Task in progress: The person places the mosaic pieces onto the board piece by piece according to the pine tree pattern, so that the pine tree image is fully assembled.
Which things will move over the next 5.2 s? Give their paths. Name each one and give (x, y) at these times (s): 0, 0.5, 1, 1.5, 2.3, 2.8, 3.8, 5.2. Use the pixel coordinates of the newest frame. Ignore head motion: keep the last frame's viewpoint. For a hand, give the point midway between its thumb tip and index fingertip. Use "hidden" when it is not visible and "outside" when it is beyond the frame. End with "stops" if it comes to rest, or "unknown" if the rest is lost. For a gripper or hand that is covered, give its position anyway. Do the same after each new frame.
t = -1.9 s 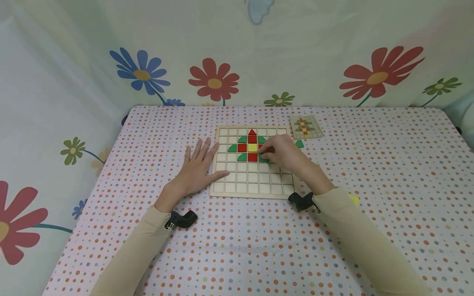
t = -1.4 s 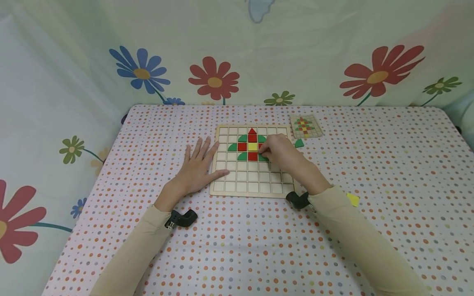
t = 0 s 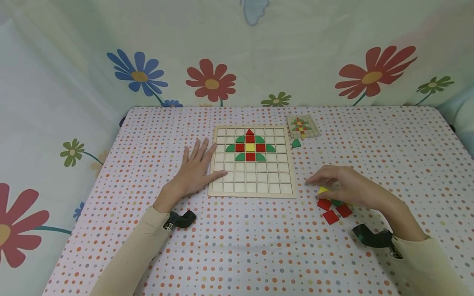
green quarter-circle tile: (336, 202) (336, 202) (338, 199) (335, 194) (332, 191) (316, 175) (228, 166) (228, 167)
yellow square tile: (324, 191) (324, 191) (328, 192) (325, 191) (315, 186) stops
right hand: (320, 191) (325, 199) (338, 197) (342, 195) (341, 195) (323, 178) (236, 163) (239, 168)

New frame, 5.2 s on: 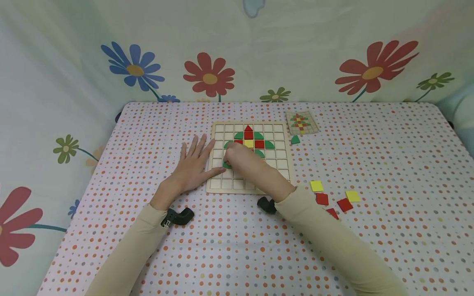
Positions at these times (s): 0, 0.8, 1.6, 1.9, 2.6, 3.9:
red square tile: (322, 199) hidden (322, 198) (319, 196) (318, 195) (239, 163)
right hand: (238, 165) (253, 164) (323, 205) (324, 199) (324, 199) (247, 161)

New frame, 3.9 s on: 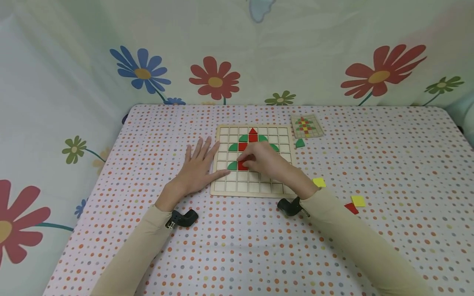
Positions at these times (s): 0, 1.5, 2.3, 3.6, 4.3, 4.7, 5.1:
yellow square tile: (319, 183) (319, 183) (319, 180) (312, 175) (254, 165) stops
right hand: (251, 163) (264, 172) (324, 184) (318, 176) (263, 164) stops

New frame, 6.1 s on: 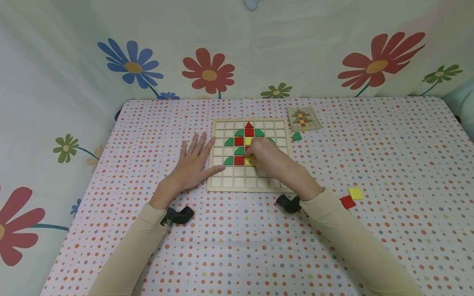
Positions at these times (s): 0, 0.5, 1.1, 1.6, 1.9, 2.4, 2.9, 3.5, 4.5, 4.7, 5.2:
red square tile: hidden hidden (330, 212) (331, 213) (330, 213) (290, 184) (262, 158) stops
right hand: (258, 160) (284, 171) (337, 217) (340, 218) (339, 218) (301, 187) (272, 157) (269, 160) (294, 149) (303, 143) (309, 144)

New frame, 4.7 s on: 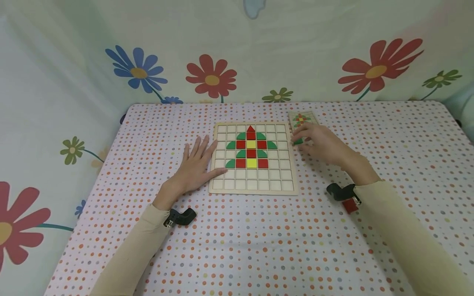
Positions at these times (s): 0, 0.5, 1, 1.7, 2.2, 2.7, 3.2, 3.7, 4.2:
green quarter-circle tile: (298, 141) (301, 144) (302, 145) (305, 145) (279, 156) (272, 162) stops
right hand: (304, 146) (310, 147) (312, 148) (314, 149) (289, 158) (280, 162) (281, 162) (281, 162) (293, 158)

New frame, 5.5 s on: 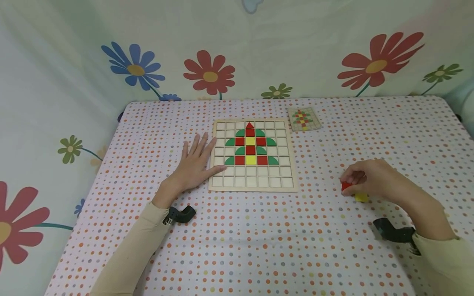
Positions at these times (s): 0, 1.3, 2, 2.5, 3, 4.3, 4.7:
red square tile: (347, 187) (271, 165) (251, 170) stops
right hand: (352, 190) (280, 167) (259, 169) (259, 169) (258, 170) (348, 194) (366, 199)

